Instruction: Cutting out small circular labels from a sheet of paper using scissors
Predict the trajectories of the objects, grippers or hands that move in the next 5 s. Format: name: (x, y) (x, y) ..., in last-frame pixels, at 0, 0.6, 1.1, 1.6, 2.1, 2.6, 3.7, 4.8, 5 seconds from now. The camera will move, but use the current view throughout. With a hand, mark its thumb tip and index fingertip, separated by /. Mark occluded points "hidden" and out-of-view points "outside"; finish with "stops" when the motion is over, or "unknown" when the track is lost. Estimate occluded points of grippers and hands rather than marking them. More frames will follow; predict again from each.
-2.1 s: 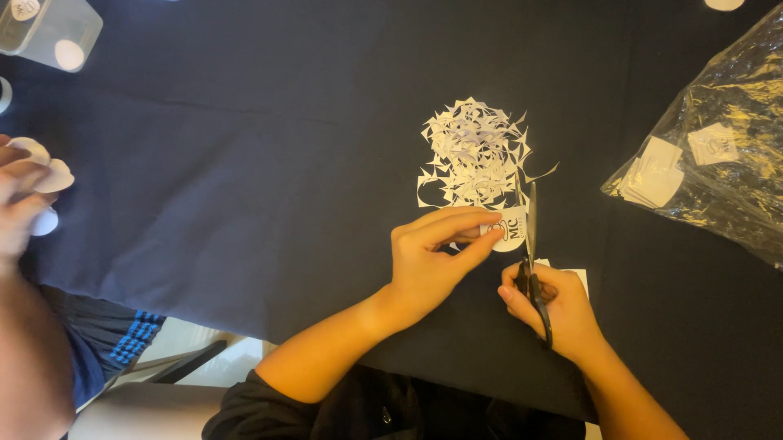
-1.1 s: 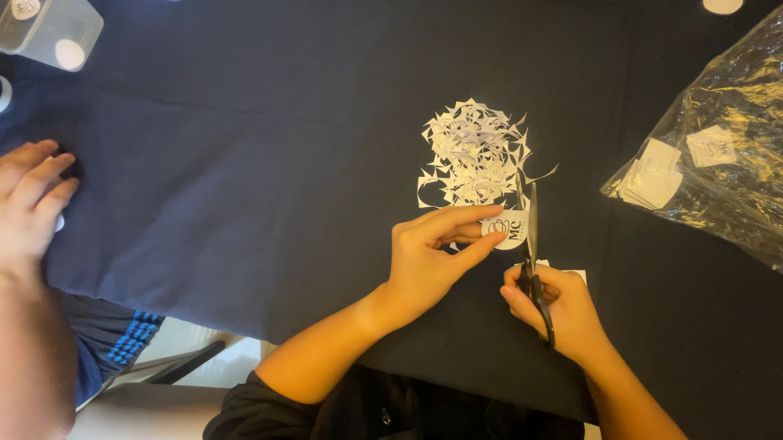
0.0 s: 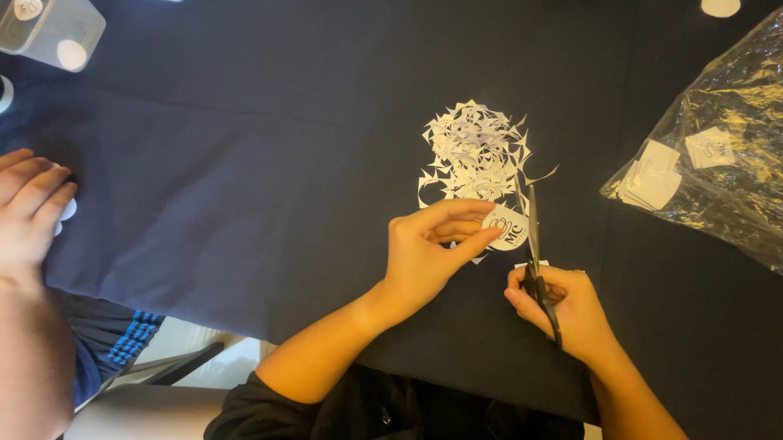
left hand: (492, 232)/(487, 201) (495, 236)/(496, 208) (500, 244)/(503, 206) (500, 243)/(501, 204) (498, 240)/(496, 211) (496, 238)/(495, 210) (497, 237)/(498, 224) stops
right hand: (505, 292)/(508, 291) (505, 290)/(509, 290) (501, 291)/(503, 291) (506, 290)/(506, 291) (503, 288)/(504, 291) (506, 289)/(508, 291) (506, 294)/(517, 307) stops

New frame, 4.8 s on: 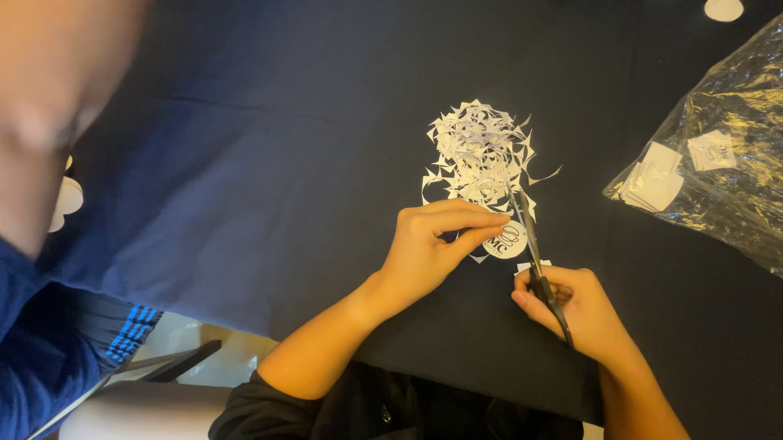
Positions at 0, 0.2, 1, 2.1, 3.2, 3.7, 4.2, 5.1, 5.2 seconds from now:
black-handled scissors: (536, 264) (536, 263) (536, 262) (557, 252) (628, 251) (557, 246) (606, 226) (629, 200) (633, 199)
round-cut MC paper label: (504, 240) (504, 238) (510, 236) (467, 192) (362, 150) stops
square MC paper label: hidden hidden hidden hidden (573, 287) (560, 284) (585, 269) (587, 251) (587, 251)
small stack of square paper labels: (533, 270) (533, 270) (533, 270) (533, 270) (563, 300) (558, 297) (557, 290) (526, 293) (526, 293)
left hand: (499, 231)/(506, 219) (498, 230)/(501, 222) (502, 234)/(501, 219) (456, 183)/(461, 169) (544, 285)/(554, 260) (540, 297)/(557, 277) (546, 316)/(564, 268) (528, 312)/(560, 289) (532, 314)/(571, 296)
right hand: (512, 296)/(523, 306) (513, 298)/(522, 303) (507, 288)/(513, 300) (536, 280)/(527, 283) (596, 287)/(611, 286) (556, 295)/(575, 254) (591, 267)/(599, 252) (626, 244)/(646, 210) (627, 241)/(653, 209)

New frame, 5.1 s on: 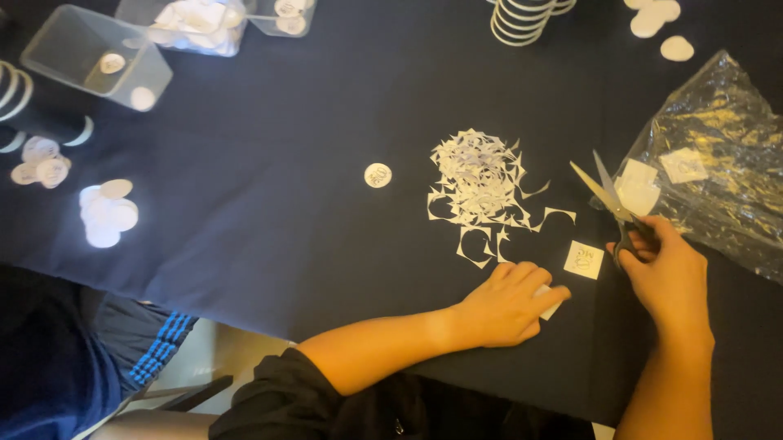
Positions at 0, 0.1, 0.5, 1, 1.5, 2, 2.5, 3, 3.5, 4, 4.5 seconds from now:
black-handled scissors: (619, 213) (623, 212) (641, 256) (632, 269) stops
round-cut MC paper label: (377, 175) (377, 175) (377, 175) (377, 175) (378, 173) (358, 122) (291, 18) stops
square MC paper label: (584, 259) (584, 259) (584, 259) (584, 259) (584, 259) (584, 259) (584, 259) (584, 259) (584, 259) (584, 259) (571, 239)
small stack of square paper labels: (548, 302) (548, 302) (548, 302) (548, 302) (548, 302) (548, 302) (548, 302) (548, 302) (545, 294) (542, 320) (565, 316)
left hand: (535, 319)/(562, 293) (538, 319)/(572, 298) (533, 301)/(561, 294) (552, 324)/(565, 290) (392, 179)/(390, 159) (347, 131)/(347, 121) (289, 46)/outside (447, 132)/(459, 126) (507, 258)/(517, 235) (569, 283)/(590, 249) (578, 252)/(576, 232)
right hand: (620, 251)/(635, 221) (621, 249)/(642, 220) (645, 299)/(667, 264) (575, 298)/(579, 272) (496, 299)/(500, 258) (497, 294)/(504, 256) (499, 291)/(504, 254) (501, 285)/(494, 256) (541, 321)/(519, 292) (538, 332)/(523, 304) (552, 319)/(554, 294)

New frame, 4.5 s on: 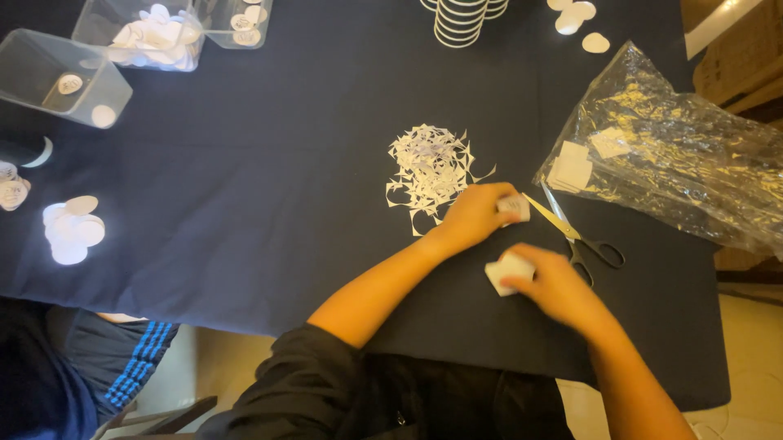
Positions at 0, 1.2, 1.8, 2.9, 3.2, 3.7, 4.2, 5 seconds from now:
black-handled scissors: (570, 232) (570, 232) (570, 232) (570, 232) (570, 232) (570, 232) (570, 232) (530, 193)
square MC paper label: (514, 209) (445, 196) (440, 199) (453, 202) (457, 204) (458, 205) (446, 184) (463, 127)
small stack of square paper labels: (509, 273) (480, 190) (472, 192) (502, 212) stops
left hand: (521, 220)/(518, 203) (453, 198)/(449, 176) (446, 196)/(452, 179) (444, 186)/(468, 179) (451, 190)/(472, 182) (455, 195)/(453, 193) (445, 193)/(444, 182) (464, 143)/(462, 130)
right hand: (503, 281)/(503, 259) (475, 203)/(489, 181) (473, 202)/(492, 170) (531, 202)/(529, 202) (540, 197)/(539, 191) (536, 206)/(539, 185) (578, 275)/(583, 252) (514, 252)/(495, 204)

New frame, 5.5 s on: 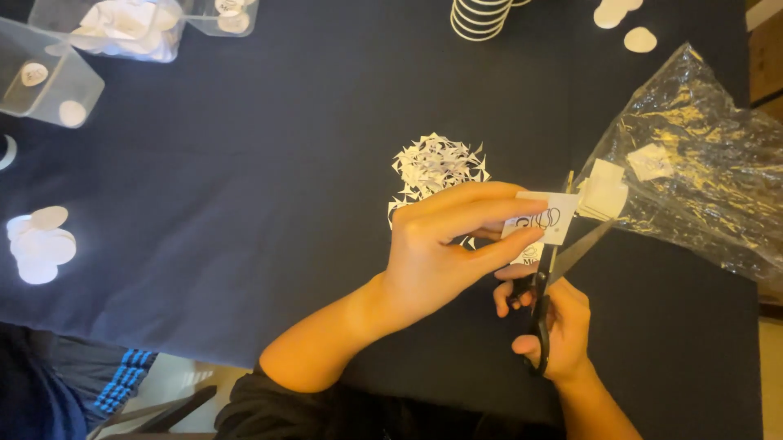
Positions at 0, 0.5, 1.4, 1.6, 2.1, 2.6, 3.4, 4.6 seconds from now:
right hand: (523, 346)/(506, 279) (526, 344)/(515, 283) (532, 349)/(512, 292) (532, 351)/(511, 290) (531, 346)/(512, 286) (531, 349)/(509, 289) (522, 339)/(508, 291) (515, 334)/(510, 299)

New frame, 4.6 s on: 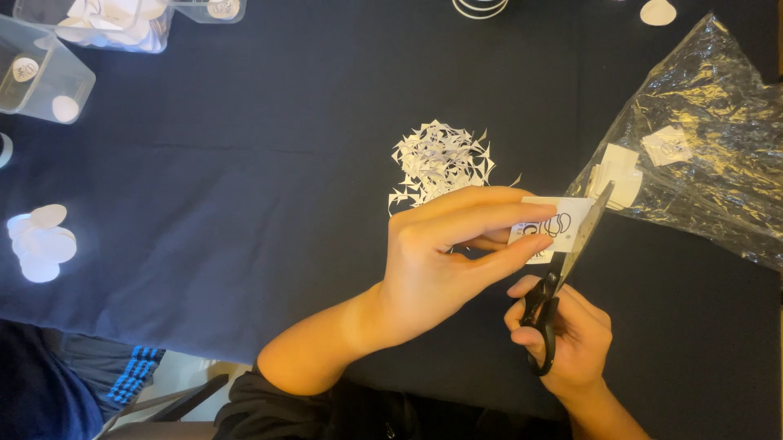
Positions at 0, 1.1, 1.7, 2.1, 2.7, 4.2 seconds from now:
black-handled scissors: (560, 271) (561, 269) (569, 276) (529, 285) stops
square MC paper label: (552, 224) (550, 227) (555, 236) (527, 221) (473, 197) (510, 215)
left hand: (543, 243)/(545, 214) (544, 243)/(547, 216) (548, 252)/(552, 210) (525, 232)/(524, 201) (466, 202)/(445, 153) (479, 223)/(490, 212)
right hand: (516, 335)/(512, 297) (512, 310)/(512, 303) (514, 310)/(512, 305) (507, 343)/(485, 316) (494, 343)/(481, 310) (510, 334)/(506, 294)

